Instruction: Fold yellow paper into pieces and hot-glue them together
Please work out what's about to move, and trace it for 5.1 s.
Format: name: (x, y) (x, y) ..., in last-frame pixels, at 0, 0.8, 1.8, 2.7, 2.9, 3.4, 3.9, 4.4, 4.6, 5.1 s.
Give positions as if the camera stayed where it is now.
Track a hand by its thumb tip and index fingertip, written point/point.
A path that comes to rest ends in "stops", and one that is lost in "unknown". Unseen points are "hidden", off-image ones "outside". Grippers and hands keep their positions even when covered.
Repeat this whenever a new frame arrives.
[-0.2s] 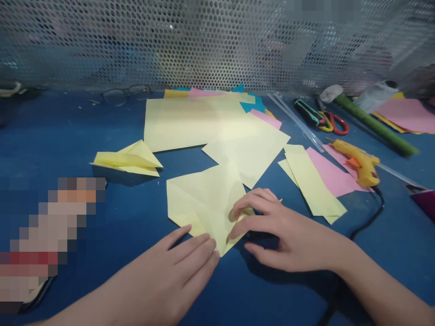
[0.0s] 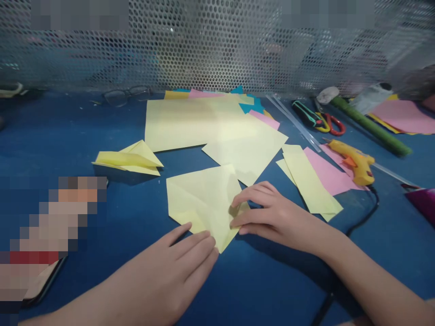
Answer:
partly folded yellow paper sheet: (208, 203) (217, 205) (216, 206) (216, 203) (216, 204) (212, 219) (210, 243) (205, 241) (203, 247) (200, 253)
left hand: (205, 271)/(221, 258) (209, 268)/(228, 258) (205, 263)/(229, 249) outside/(237, 263) outside/(232, 251) (225, 317)/(231, 274) (217, 306)/(250, 295) (221, 311)/(241, 292) (214, 317)/(244, 288) outside/(251, 290)
right hand: (240, 228)/(234, 229) (229, 220)/(235, 213) (241, 226)/(244, 234) (235, 200)/(247, 172) (235, 198)/(246, 172) (245, 197)/(239, 204) (238, 211)/(225, 200) (242, 205)/(227, 183) (242, 210)/(220, 194) (231, 220)/(217, 199)

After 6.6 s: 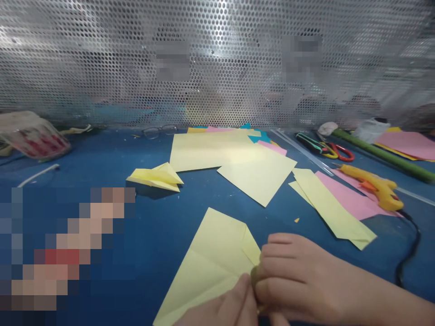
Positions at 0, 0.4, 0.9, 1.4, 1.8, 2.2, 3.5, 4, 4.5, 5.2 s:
partly folded yellow paper sheet: (214, 270) (233, 286) (237, 278) (236, 273) (234, 277) (232, 273) (226, 270) (232, 270) (233, 262) (245, 242)
right hand: (257, 299)/(260, 303) (265, 253)/(257, 263) (262, 229)/(249, 239) (262, 248)/(248, 259) (279, 281)/(249, 285) (271, 297)/(260, 306) (263, 289)/(246, 279) (279, 312)/(246, 243) (254, 249)/(235, 230) (256, 279)/(233, 256)

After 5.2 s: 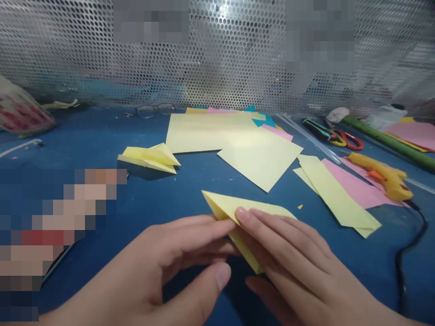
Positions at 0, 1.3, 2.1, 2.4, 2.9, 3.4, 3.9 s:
partly folded yellow paper sheet: (248, 226) (263, 302) (240, 260) (245, 263) (257, 264) (213, 291) (216, 302)
left hand: (230, 264)/(246, 228) (234, 258)/(226, 307) (204, 186)/(192, 215) (240, 226)/(211, 244) (243, 242)/(245, 229) (203, 245)/(227, 222) (222, 243)/(230, 252)
right hand: (259, 266)/(234, 240) (246, 269)/(291, 288) (292, 198)/(286, 207) (248, 308)/(229, 229) (252, 301)/(249, 183) outside/(221, 321) outside/(229, 317)

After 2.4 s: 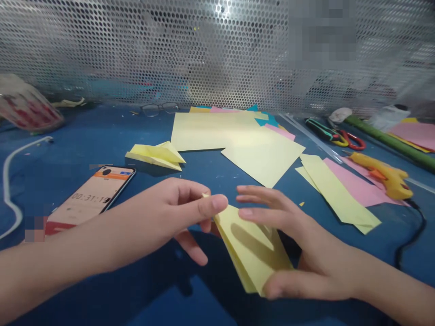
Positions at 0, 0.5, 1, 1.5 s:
partly folded yellow paper sheet: (253, 249) (263, 252) (223, 275) (226, 284)
left hand: (249, 214)/(222, 232) (250, 232)/(251, 221) (212, 235)/(233, 214) (230, 233)/(237, 241)
right hand: (255, 291)/(237, 220) (257, 286)/(255, 178) outside/(230, 300) (273, 309)/(237, 298)

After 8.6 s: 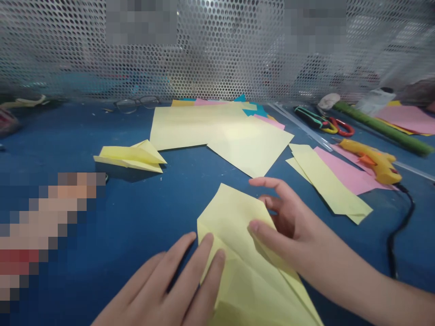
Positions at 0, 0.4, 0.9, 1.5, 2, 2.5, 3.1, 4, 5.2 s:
partly folded yellow paper sheet: (248, 267) (238, 265) (237, 272) (233, 277) stops
left hand: (191, 302)/(220, 258) (198, 296)/(215, 244) (214, 307)/(214, 240) (217, 309)/(221, 230) (215, 312)/(221, 233) (213, 314)/(221, 235) (214, 317)/(221, 235) (214, 310)/(217, 238) (221, 310)/(221, 238)
right hand: (248, 224)/(246, 187) (243, 211)/(258, 228) (254, 222)/(255, 224) (251, 242)/(252, 258) (242, 249)/(248, 264) (247, 256)/(246, 268) (266, 299)/(272, 292) (255, 287)/(265, 289) (255, 301)/(239, 254)

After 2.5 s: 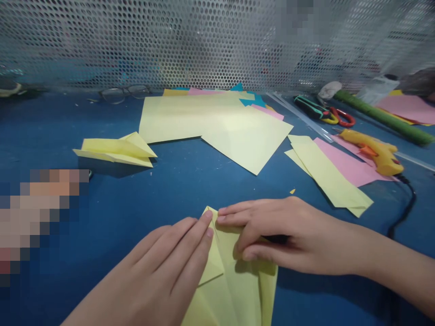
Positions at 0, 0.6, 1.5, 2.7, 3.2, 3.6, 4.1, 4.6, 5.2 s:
left hand: (207, 316)/(216, 234) (208, 319)/(215, 234) (208, 312)/(211, 236) (215, 313)/(215, 236) (211, 311)/(212, 235) (210, 308)/(217, 235) (217, 313)/(216, 236) (217, 304)/(215, 234) (212, 300)/(216, 239)
right hand: (243, 257)/(242, 269) (264, 303)/(271, 295) (252, 290)/(263, 291) (252, 306)/(236, 253) outside/(221, 248) (227, 301)/(220, 245) (260, 260)/(246, 276) (277, 249)/(267, 270) (252, 218)/(238, 211)

